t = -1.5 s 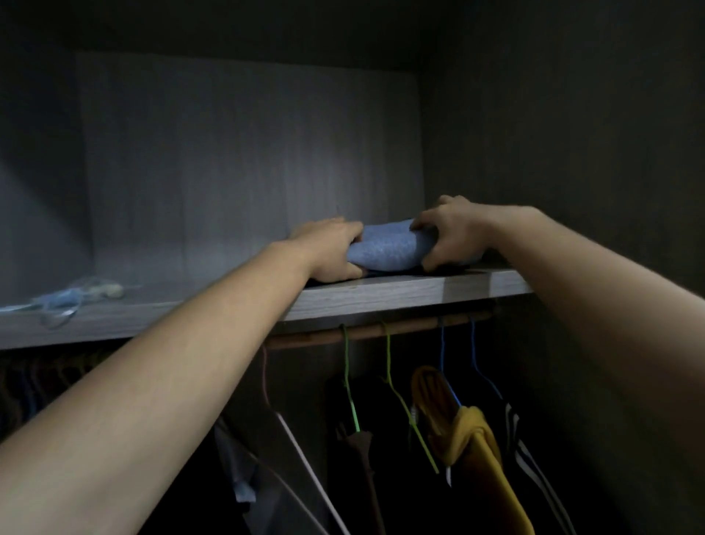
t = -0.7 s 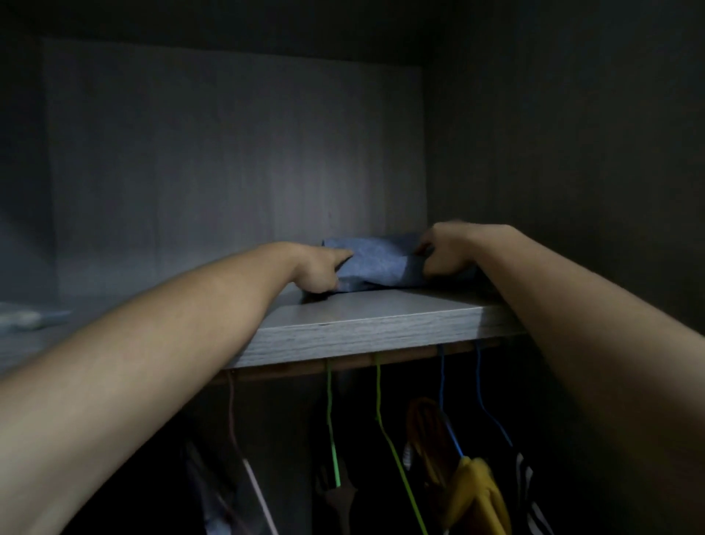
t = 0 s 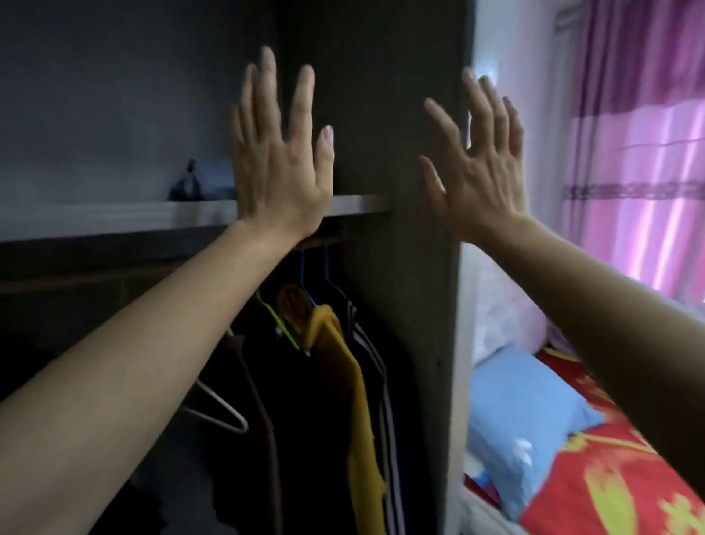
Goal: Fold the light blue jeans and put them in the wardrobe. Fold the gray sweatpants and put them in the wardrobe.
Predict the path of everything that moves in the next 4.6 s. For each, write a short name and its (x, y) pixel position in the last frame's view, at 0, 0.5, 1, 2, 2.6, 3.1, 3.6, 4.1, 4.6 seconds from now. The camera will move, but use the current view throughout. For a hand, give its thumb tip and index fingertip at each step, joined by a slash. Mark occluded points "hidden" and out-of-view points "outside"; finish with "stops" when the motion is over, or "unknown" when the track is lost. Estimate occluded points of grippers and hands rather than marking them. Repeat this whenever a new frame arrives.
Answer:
left hand: (326, 126)/(303, 71) outside outside outside outside outside outside outside outside
right hand: (426, 154)/(437, 101) outside outside outside outside outside outside outside outside

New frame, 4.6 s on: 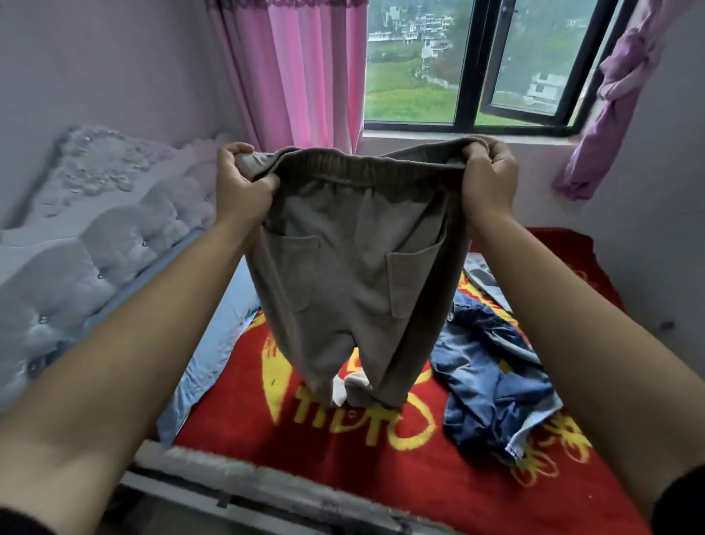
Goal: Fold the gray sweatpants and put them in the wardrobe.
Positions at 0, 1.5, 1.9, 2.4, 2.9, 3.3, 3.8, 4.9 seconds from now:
gray sweatpants: (355, 276) (344, 325) (352, 369) (352, 414) (354, 424) (335, 384) (320, 387) (332, 398)
left hand: (274, 182)/(256, 156) (296, 351)/(289, 344) (297, 463)/(292, 451) (334, 482)/(330, 468) (416, 473)/(400, 467) (347, 444)/(344, 438) (291, 474)/(280, 476) (302, 510)/(301, 511)
right hand: (471, 149)/(462, 146) (400, 344)/(402, 329) (403, 447)/(406, 450) (422, 473)/(425, 475) (415, 410)/(415, 415) (360, 377)/(359, 366) (278, 409)/(294, 391) (361, 476)/(367, 480)

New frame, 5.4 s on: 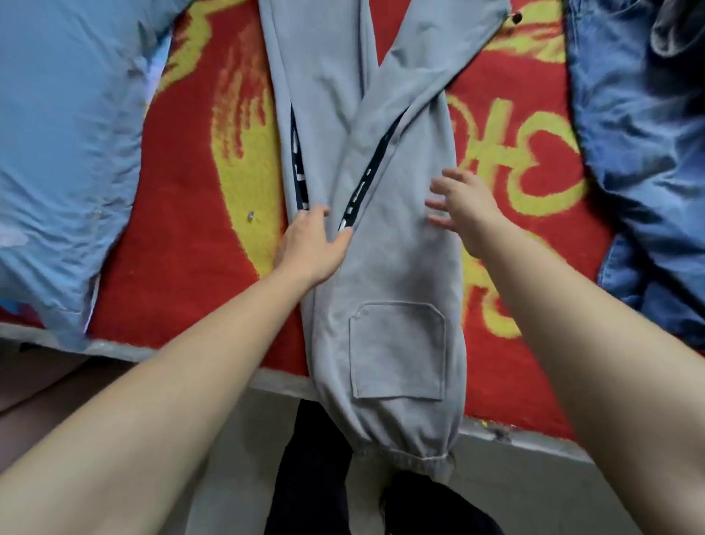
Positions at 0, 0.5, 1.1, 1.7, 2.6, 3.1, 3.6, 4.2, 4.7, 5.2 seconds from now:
gray sweatpants: (386, 221) (375, 164) (358, 158) (351, 197) (384, 281) (358, 206) (356, 193) (355, 197) (362, 211) (368, 212)
left hand: (349, 226)/(326, 210) (330, 131)/(317, 128) (285, 118)/(279, 130) (316, 275)/(303, 305) (348, 437)/(343, 423) (313, 274)/(320, 282) (324, 246)/(308, 254) (342, 347)/(342, 273) (337, 371)/(350, 311) (334, 301)/(328, 264)
right hand: (434, 181)/(441, 173) (404, 3)/(407, 24) (293, 20)/(299, 21) (416, 251)/(442, 278) (460, 436)/(468, 410) (438, 236)/(429, 246) (405, 237)/(425, 233) (410, 343)/(399, 279) (437, 355)/(405, 305) (457, 280)/(438, 244)

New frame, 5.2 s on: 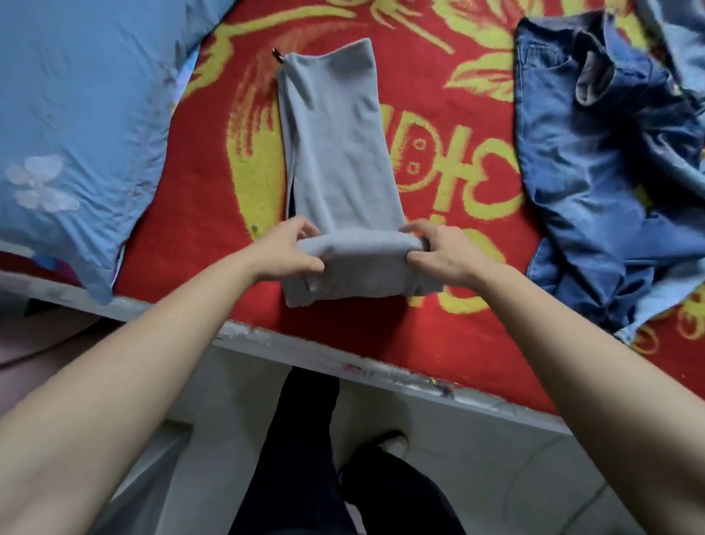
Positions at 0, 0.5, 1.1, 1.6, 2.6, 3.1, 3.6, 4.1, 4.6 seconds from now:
gray sweatpants: (350, 204) (345, 185) (348, 183) (341, 174) (342, 213) (350, 240) (345, 246) (237, 301) hidden
left hand: (321, 266)/(318, 240) (305, 163)/(287, 176) (303, 68)/(288, 74) (297, 110)/(291, 100) (327, 165)/(314, 139) (329, 229)/(316, 194) (296, 233)/(306, 215) (111, 395)/(96, 291) unknown
right hand: (411, 256)/(400, 231) (379, 166)/(393, 173) (346, 55)/(363, 70) (378, 106)/(374, 93) (358, 168)/(356, 133) (361, 222)/(353, 173) (381, 220)/(370, 201) (360, 323)/(296, 229) unknown

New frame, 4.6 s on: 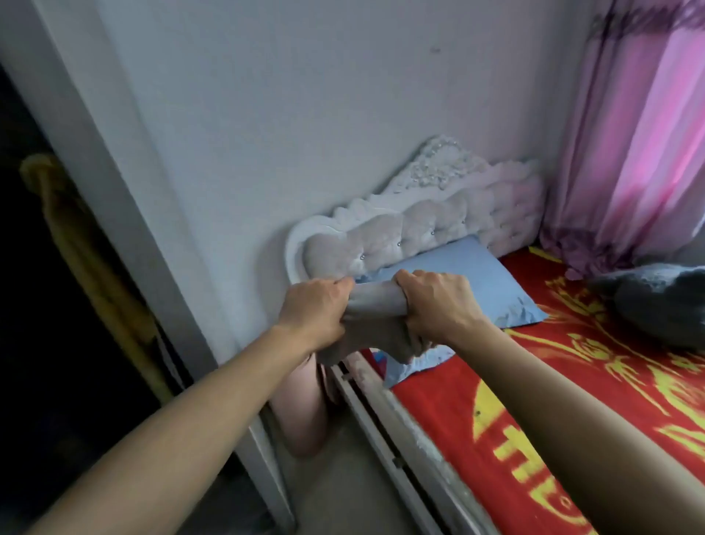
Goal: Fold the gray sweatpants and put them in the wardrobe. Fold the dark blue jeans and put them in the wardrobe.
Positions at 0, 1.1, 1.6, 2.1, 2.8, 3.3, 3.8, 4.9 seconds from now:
gray sweatpants: (372, 317) hidden outside outside outside outside outside hidden

